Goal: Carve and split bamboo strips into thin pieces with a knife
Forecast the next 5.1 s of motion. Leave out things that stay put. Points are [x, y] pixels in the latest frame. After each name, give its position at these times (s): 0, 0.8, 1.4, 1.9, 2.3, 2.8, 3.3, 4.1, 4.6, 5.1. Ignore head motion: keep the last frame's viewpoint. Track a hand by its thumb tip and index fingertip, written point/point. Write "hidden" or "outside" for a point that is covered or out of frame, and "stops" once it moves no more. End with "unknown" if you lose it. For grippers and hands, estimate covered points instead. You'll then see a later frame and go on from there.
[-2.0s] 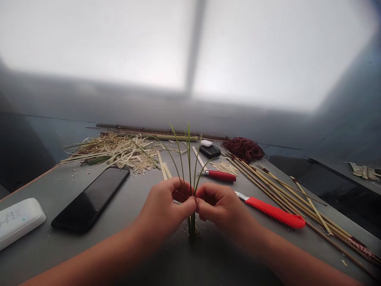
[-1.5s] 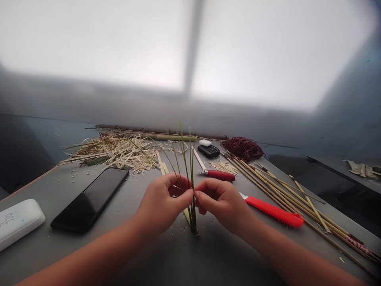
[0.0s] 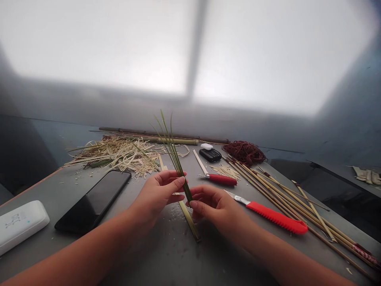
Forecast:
bunch of thin green bamboo slivers: [177, 163] [152, 144] [135, 150] stops
long flat bamboo strip: [185, 211] [185, 211] [185, 211] [188, 192] [188, 189] [185, 191] [180, 195] [186, 148] [185, 146] [182, 145]
small knife with dark red handle: [220, 179] [220, 179] [220, 179] [209, 179] [206, 178] [204, 223] [199, 224] [222, 178] [220, 179] [219, 186]
left hand: [190, 176]/[187, 176] [160, 145]/[155, 143] [175, 198]/[188, 199] [193, 211]/[191, 213] [187, 212]/[182, 222] [179, 209]/[190, 219] [182, 188]/[183, 186] [186, 161]/[185, 156] [183, 166]/[185, 160] [182, 164]/[184, 160]
right hand: [187, 203]/[184, 198] [190, 201]/[187, 198] [202, 200]/[197, 201] [215, 181]/[208, 179] [211, 179]/[200, 180] [209, 221]/[211, 229] [203, 223]/[213, 229] [198, 194]/[199, 201] [194, 194]/[192, 204] [195, 202]/[190, 208]

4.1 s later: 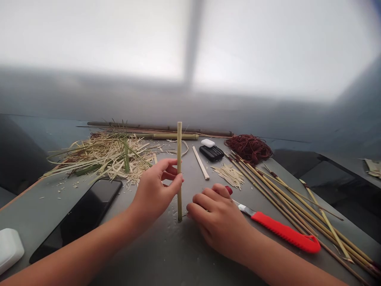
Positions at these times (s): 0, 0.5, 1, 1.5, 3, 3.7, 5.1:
long flat bamboo strip: [180, 172] [182, 168] [180, 166] [173, 172] [179, 172] [170, 173] [173, 170]
small knife with dark red handle: [226, 191] [223, 194] [222, 201] [221, 190] [219, 192] [216, 191] [223, 190]
left hand: [183, 174]/[182, 165] [179, 180]/[181, 171] [178, 177]/[180, 171] [174, 179]/[174, 167] [178, 181]/[180, 181] [178, 180]/[175, 178] [180, 181]/[184, 176]
right hand: [197, 209]/[198, 218] [193, 210]/[190, 221] [194, 218]/[188, 227] [199, 213]/[191, 221] [193, 213]/[190, 225] [193, 214]/[189, 226] [201, 207]/[196, 219]

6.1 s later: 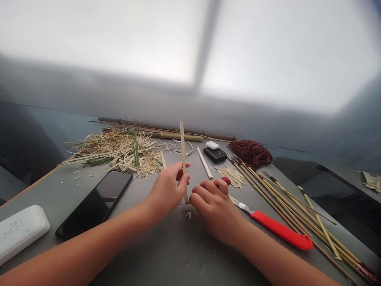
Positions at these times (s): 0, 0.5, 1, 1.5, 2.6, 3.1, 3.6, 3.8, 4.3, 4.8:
long flat bamboo strip: [184, 163] [185, 165] [184, 165] [173, 154] [213, 162] [193, 158] [169, 165] [167, 162] [174, 158] [205, 164]
short pale bamboo strip: [164, 160] [164, 160] [164, 160] [164, 160] [164, 160] [164, 160] [164, 160] [165, 164] [173, 160] [211, 171]
small knife with dark red handle: [224, 182] [221, 186] [225, 184] [222, 187] [228, 194] [209, 191] [199, 177] [197, 177] [215, 176] [236, 173]
left hand: [189, 173]/[191, 167] [188, 174]/[193, 167] [187, 173]/[192, 170] [179, 163]/[182, 158] [190, 221]/[187, 212] [181, 210]/[187, 217] [176, 213]/[186, 215] [171, 212]/[182, 211] [169, 211]/[177, 216] [164, 213]/[174, 217]
right hand: [202, 199]/[195, 206] [197, 203]/[195, 213] [201, 199]/[197, 209] [196, 206]/[196, 216] [213, 185]/[217, 196] [197, 186]/[201, 196] [172, 178]/[174, 184] [164, 181]/[170, 178] [185, 175]/[187, 181] [228, 179]/[232, 183]

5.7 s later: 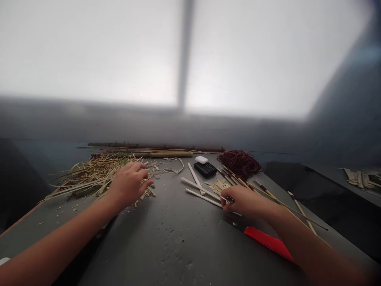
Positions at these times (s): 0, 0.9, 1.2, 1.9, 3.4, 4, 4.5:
long flat bamboo strip: [208, 192] [199, 193] stops
short pale bamboo strip: [211, 202] [168, 197] [166, 191] [165, 190] [160, 193] [162, 189] [159, 186]
small knife with dark red handle: [229, 199] [208, 216] [188, 181] [176, 170] [190, 195] [179, 201] [180, 195]
left hand: [151, 179]/[147, 181] [170, 172]/[165, 164] [168, 165]/[168, 166] [170, 169]/[166, 177] [165, 168]/[165, 175] [165, 166]/[166, 170] [161, 164]/[166, 168]
right hand: [229, 205]/[226, 208] [182, 203]/[181, 198] [178, 172]/[177, 179] [184, 169]/[180, 178] [186, 197]/[184, 209] [182, 195]/[181, 204] [182, 194]/[178, 196]

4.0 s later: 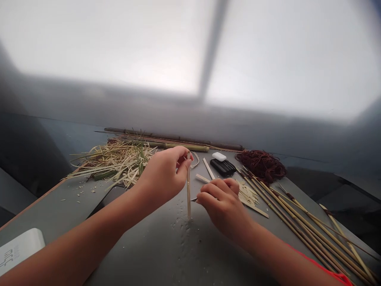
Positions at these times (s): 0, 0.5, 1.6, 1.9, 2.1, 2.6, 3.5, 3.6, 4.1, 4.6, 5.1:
short pale bamboo strip: [189, 188] [184, 183] [188, 189] [186, 184] [186, 185] [184, 184] [185, 184] [185, 184] [184, 185] [180, 184] [181, 183]
small knife with dark red handle: [199, 199] [199, 193] [197, 195] [189, 208] [196, 196] [193, 195] [185, 211] [186, 212] [187, 209] [189, 202] [191, 204]
left hand: [189, 160]/[190, 165] [184, 158]/[190, 163] [195, 165]/[195, 168] [192, 162]/[190, 166] [190, 161]/[189, 165] [187, 161]/[186, 166] [189, 162]/[187, 165] [188, 162]/[187, 165] [187, 161]/[186, 165] [182, 158]/[181, 162] [183, 158]/[180, 163]
right hand: [203, 194]/[201, 203] [202, 192]/[196, 193] [196, 192]/[200, 200] [190, 207]/[196, 216] [195, 195]/[198, 199] [194, 192]/[199, 200] [190, 207]/[194, 216] [191, 206]/[195, 216] [193, 204]/[196, 214] [191, 198]/[197, 207] [192, 199]/[198, 206]

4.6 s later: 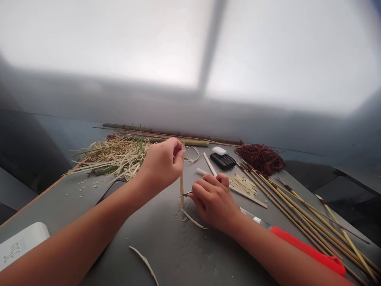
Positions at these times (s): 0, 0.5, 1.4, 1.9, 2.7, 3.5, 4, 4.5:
short pale bamboo strip: [182, 176] [183, 175] [185, 175] [190, 154] [201, 158] [175, 192] [174, 197] [223, 175]
small knife with dark red handle: [190, 194] [193, 196] [189, 199] [221, 181] [246, 180] [215, 245] [218, 222] [266, 211]
left hand: [184, 151]/[182, 155] [184, 151]/[182, 156] [189, 152]/[188, 155] [179, 139]/[174, 136] [183, 147]/[178, 145] [197, 198]/[192, 196] [195, 201]/[190, 201] unknown
right hand: [193, 190]/[198, 199] [193, 191]/[200, 198] [190, 195]/[196, 201] [206, 184]/[209, 179] [228, 164]/[234, 174] [207, 220]/[211, 235] [203, 231]/[206, 229] [241, 207]/[247, 222]

